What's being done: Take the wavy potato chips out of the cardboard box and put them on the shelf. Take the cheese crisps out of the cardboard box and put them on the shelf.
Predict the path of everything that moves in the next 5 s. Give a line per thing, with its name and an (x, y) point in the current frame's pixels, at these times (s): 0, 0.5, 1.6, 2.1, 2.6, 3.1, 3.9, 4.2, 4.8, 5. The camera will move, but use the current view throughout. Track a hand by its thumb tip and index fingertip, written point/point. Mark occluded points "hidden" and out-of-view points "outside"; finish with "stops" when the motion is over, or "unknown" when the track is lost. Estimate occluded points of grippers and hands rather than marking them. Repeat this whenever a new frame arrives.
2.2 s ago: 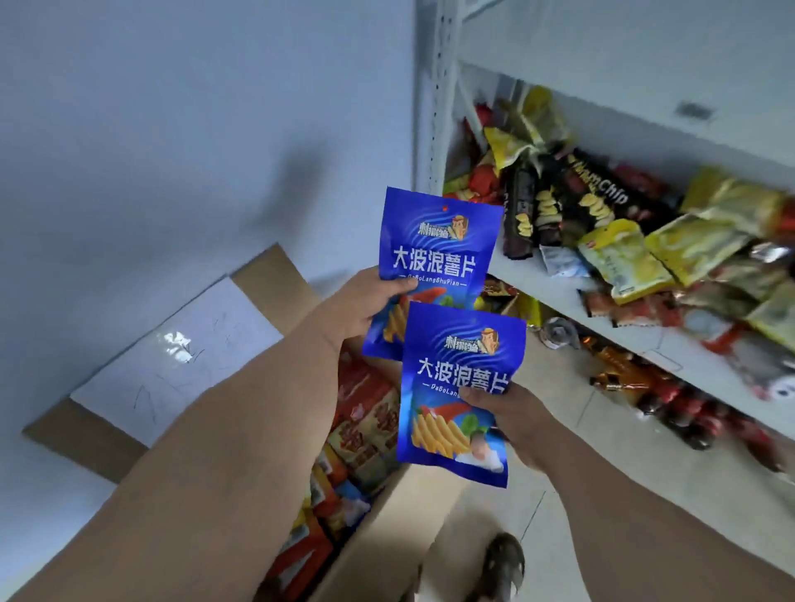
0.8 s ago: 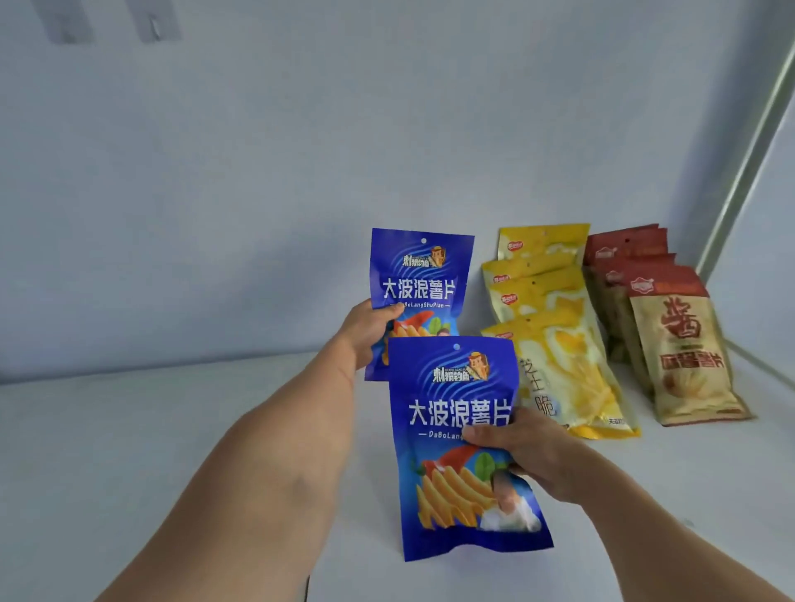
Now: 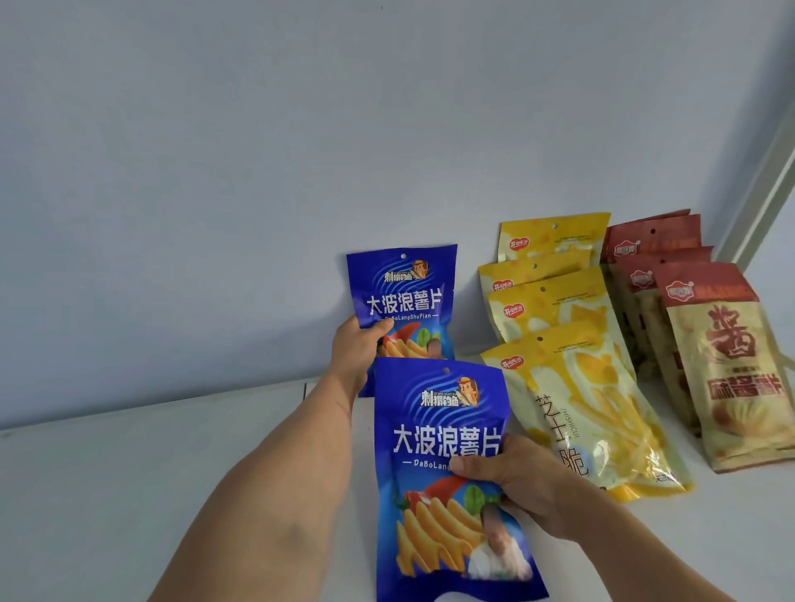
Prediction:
blue wavy potato chip bag: (405, 315) (404, 277) stops
blue wavy potato chip bag: (448, 478) (427, 429) (401, 367) stops
left hand: (390, 316)/(385, 317) (335, 323)/(333, 331) (280, 447)/(278, 448) unknown
right hand: (447, 472)/(450, 457) (420, 421)/(429, 407) (389, 376)/(429, 335) outside unknown

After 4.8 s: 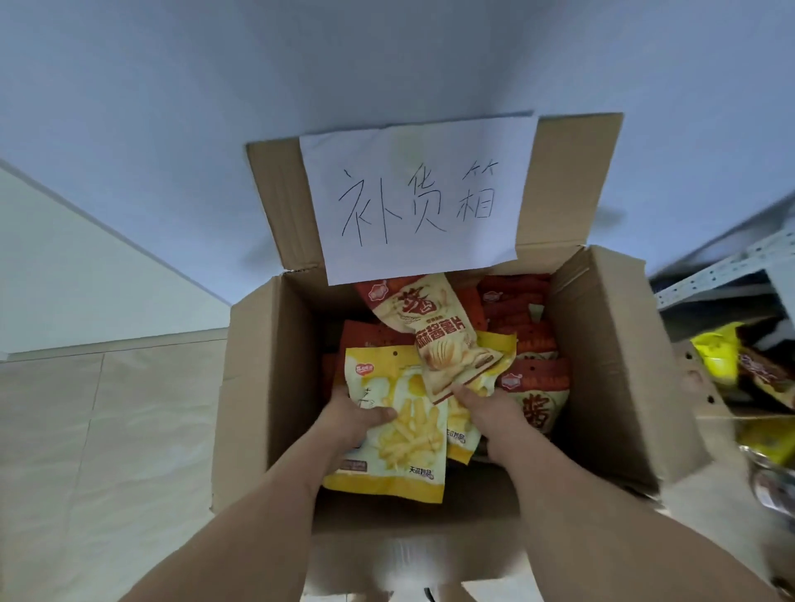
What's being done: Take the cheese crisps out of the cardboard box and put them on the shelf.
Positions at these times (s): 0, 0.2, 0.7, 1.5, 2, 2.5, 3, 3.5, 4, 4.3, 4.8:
yellow cheese crisp bag: (395, 422) (404, 449) outside hidden hidden hidden hidden hidden hidden hidden hidden
yellow cheese crisp bag: (475, 400) (511, 415) outside hidden hidden hidden hidden hidden hidden hidden hidden
left hand: (404, 411)/(365, 392) (417, 446)/(394, 419) outside unknown
right hand: (451, 383)/(461, 395) (488, 397)/(502, 415) outside unknown

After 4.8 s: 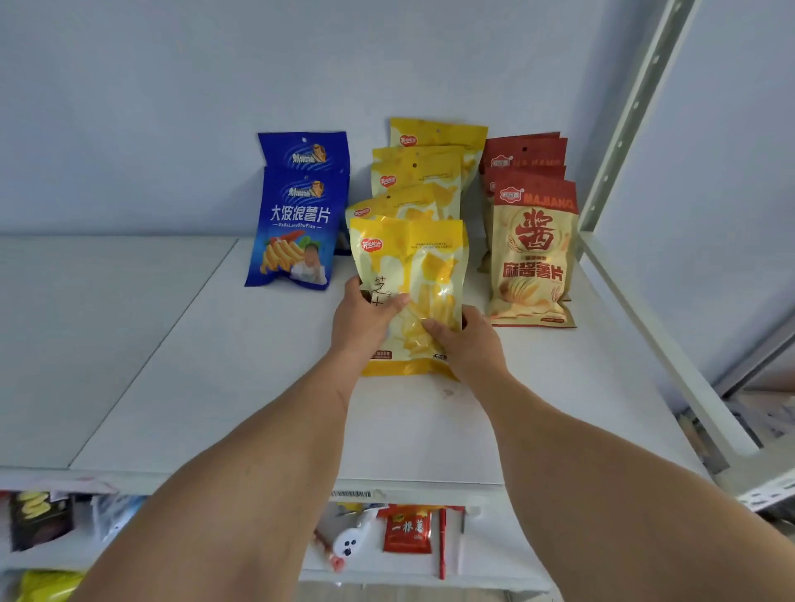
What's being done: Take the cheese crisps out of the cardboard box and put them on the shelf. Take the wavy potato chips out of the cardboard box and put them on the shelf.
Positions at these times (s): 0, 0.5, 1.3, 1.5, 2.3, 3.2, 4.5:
left hand: (406, 292)/(371, 280) (245, 497)/(231, 481) unknown
right hand: (426, 316)/(447, 315) (335, 434)/(333, 416) unknown

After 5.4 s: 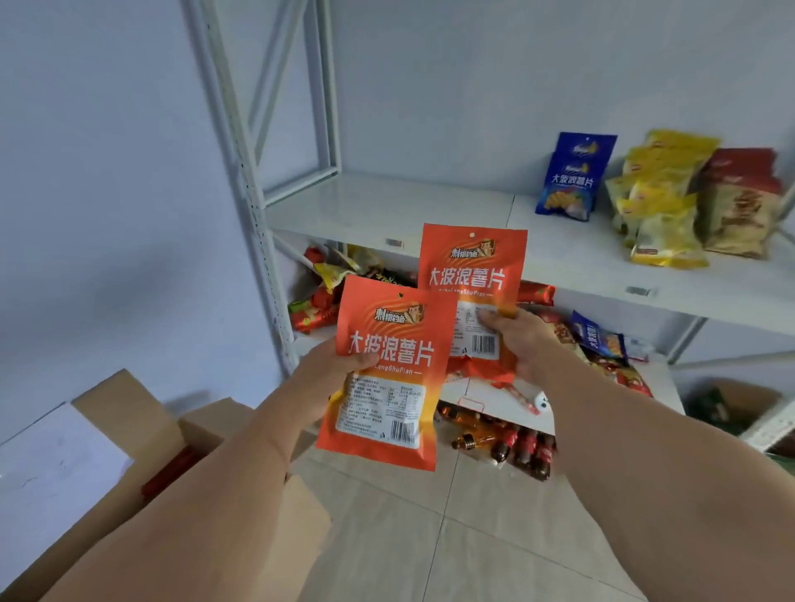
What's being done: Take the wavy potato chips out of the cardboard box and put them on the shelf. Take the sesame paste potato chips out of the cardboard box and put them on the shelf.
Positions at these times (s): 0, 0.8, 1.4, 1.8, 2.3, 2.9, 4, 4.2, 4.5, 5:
orange wavy potato chip bag: (389, 372) (474, 222) (476, 182) (475, 182) (479, 178) (499, 181) (503, 182) (502, 185) (502, 185) hidden
orange wavy potato chip bag: (471, 300) (526, 180) (520, 157) (513, 165) (513, 168) hidden hidden (511, 152) (511, 152) hidden
left hand: (380, 360)/(380, 351) (472, 210)/(467, 209) (475, 172)/(472, 174) (474, 173)/(470, 175) (479, 170)/(475, 172) (498, 174)/(496, 173) (483, 176)/(474, 177) (468, 187)/(461, 188) (426, 232)/(420, 233) (317, 337)/(312, 341)
right hand: (473, 313)/(476, 317) (528, 189)/(528, 195) (520, 163)/(522, 170) (516, 172)/(517, 176) (515, 177)/(516, 179) (528, 184)/(525, 189) (511, 188)/(523, 194) (501, 192)/(503, 188) (461, 221)/(453, 220) (352, 306)/(343, 307)

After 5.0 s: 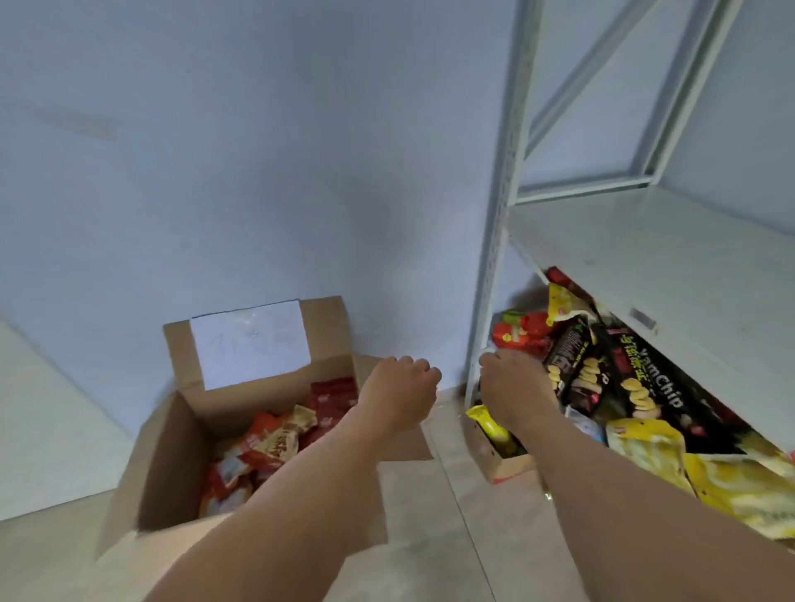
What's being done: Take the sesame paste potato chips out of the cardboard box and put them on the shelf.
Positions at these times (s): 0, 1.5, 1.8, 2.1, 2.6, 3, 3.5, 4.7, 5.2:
red and beige sesame paste chip bag: (278, 438) (287, 437) (284, 439) (278, 448) (249, 483) (243, 488) (237, 507) (137, 510) outside
red and beige sesame paste chip bag: hidden (340, 459) (337, 460) (335, 458) (328, 456) (321, 458) (311, 460) (307, 466) outside
left hand: (425, 381)/(422, 381) (293, 426)/(285, 424) (301, 433)/(307, 410) (294, 444)/(312, 430) (276, 470)/(303, 464) (271, 464)/(282, 463) (225, 492)/(243, 479) (156, 535)/(192, 513) outside
right hand: (492, 373)/(484, 366) (333, 469)/(359, 467) (331, 471)/(346, 475) (333, 466)/(339, 472) (326, 461)/(334, 464) (321, 458)/(329, 461) (312, 459)/(320, 461) (306, 464)/(311, 484) outside

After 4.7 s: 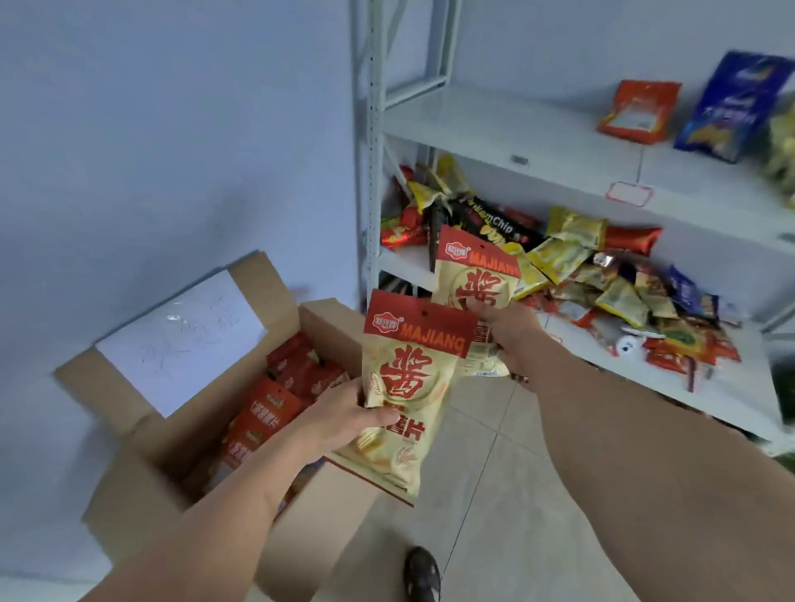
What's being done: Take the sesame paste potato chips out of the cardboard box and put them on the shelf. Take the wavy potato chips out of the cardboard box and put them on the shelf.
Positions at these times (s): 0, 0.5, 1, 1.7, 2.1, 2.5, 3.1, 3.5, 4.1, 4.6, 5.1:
red and beige sesame paste chip bag: (402, 392) (579, 358) (752, 305) outside outside outside outside outside outside outside outside
red and beige sesame paste chip bag: (475, 295) (713, 303) outside outside outside outside outside outside outside outside hidden
left hand: (403, 416)/(405, 393) (593, 385)/(594, 365) (791, 315)/(785, 300) outside outside outside outside outside outside outside (778, 313)/(754, 298)
right hand: (463, 302)/(472, 313) (706, 298)/(707, 312) outside outside outside outside outside outside outside outside outside

